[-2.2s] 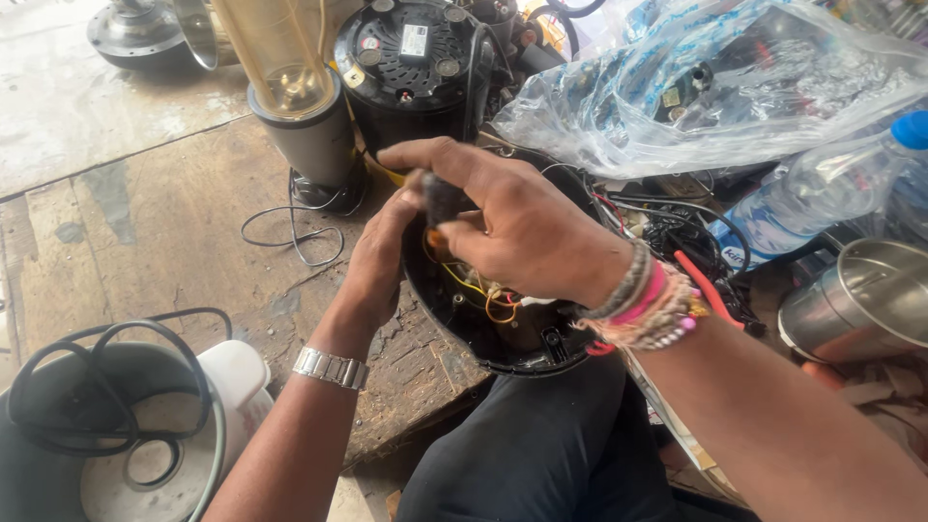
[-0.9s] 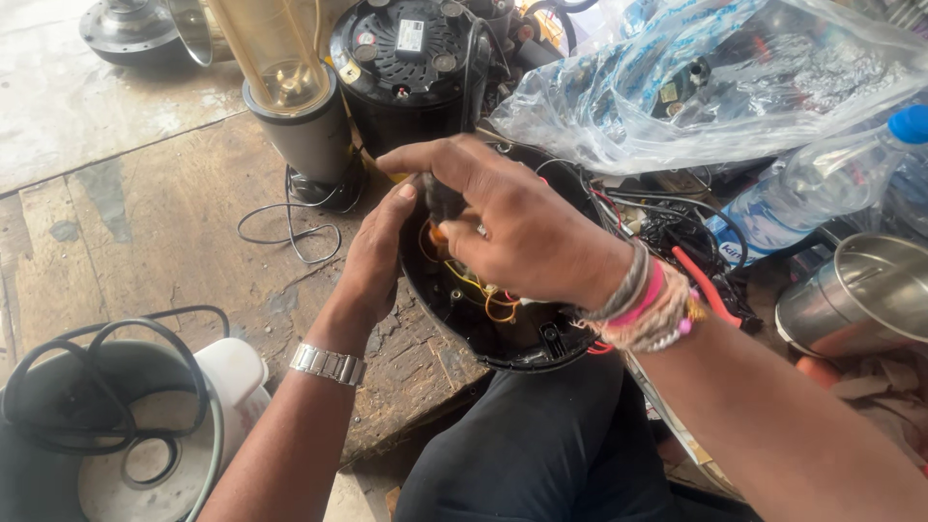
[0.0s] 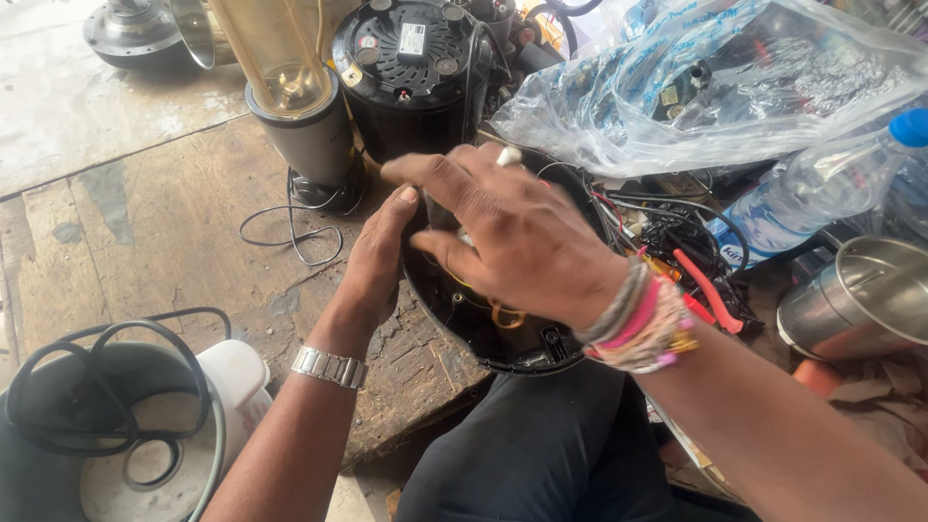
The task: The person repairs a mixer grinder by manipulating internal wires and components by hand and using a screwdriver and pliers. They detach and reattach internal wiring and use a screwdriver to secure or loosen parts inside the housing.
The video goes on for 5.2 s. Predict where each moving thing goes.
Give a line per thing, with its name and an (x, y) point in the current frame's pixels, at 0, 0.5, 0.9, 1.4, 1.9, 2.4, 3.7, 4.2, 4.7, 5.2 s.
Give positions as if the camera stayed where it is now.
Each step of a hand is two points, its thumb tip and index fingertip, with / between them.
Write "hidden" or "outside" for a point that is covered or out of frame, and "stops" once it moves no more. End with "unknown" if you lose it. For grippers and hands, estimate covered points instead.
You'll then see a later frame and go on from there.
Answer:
black and orange screwdriver: (439, 216) (436, 211) (441, 217) (447, 213) (436, 223) (437, 216) (427, 246) (430, 235) (420, 186) (409, 192)
left hand: (406, 192)/(439, 187) (407, 191)/(438, 186) (407, 193)/(441, 185) (405, 193)/(438, 183) (402, 196)/(436, 189) (405, 193)/(437, 187) (402, 195)/(426, 209) stops
right hand: (424, 247)/(399, 157) (413, 250)/(393, 164) (412, 248)/(397, 153) (418, 243)/(399, 161) (401, 262)/(378, 163) (421, 240)/(386, 161) (397, 241)/(365, 184) (429, 232)/(403, 188) (417, 258)/(408, 206) (407, 256)/(405, 215)

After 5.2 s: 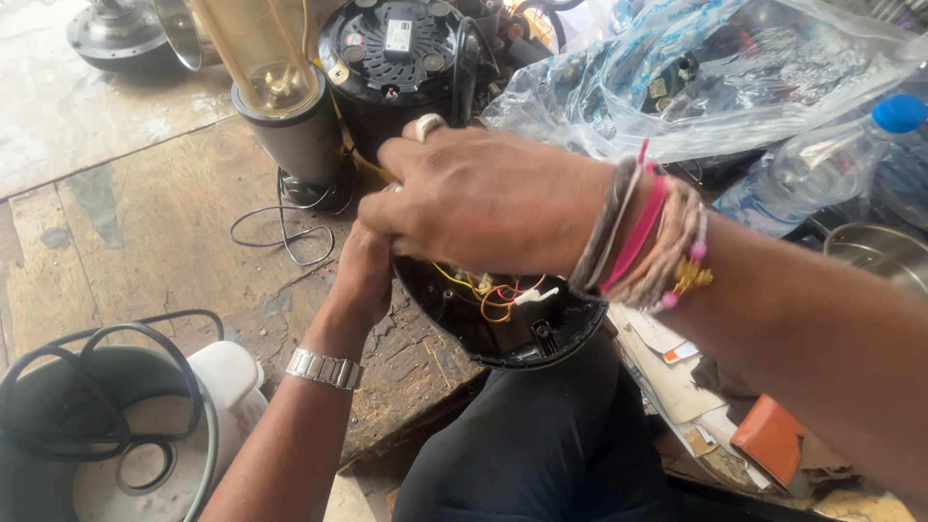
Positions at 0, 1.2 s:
black and orange screwdriver: (399, 191) (432, 229)
right hand: (397, 255)/(395, 214) (439, 233)/(425, 205)

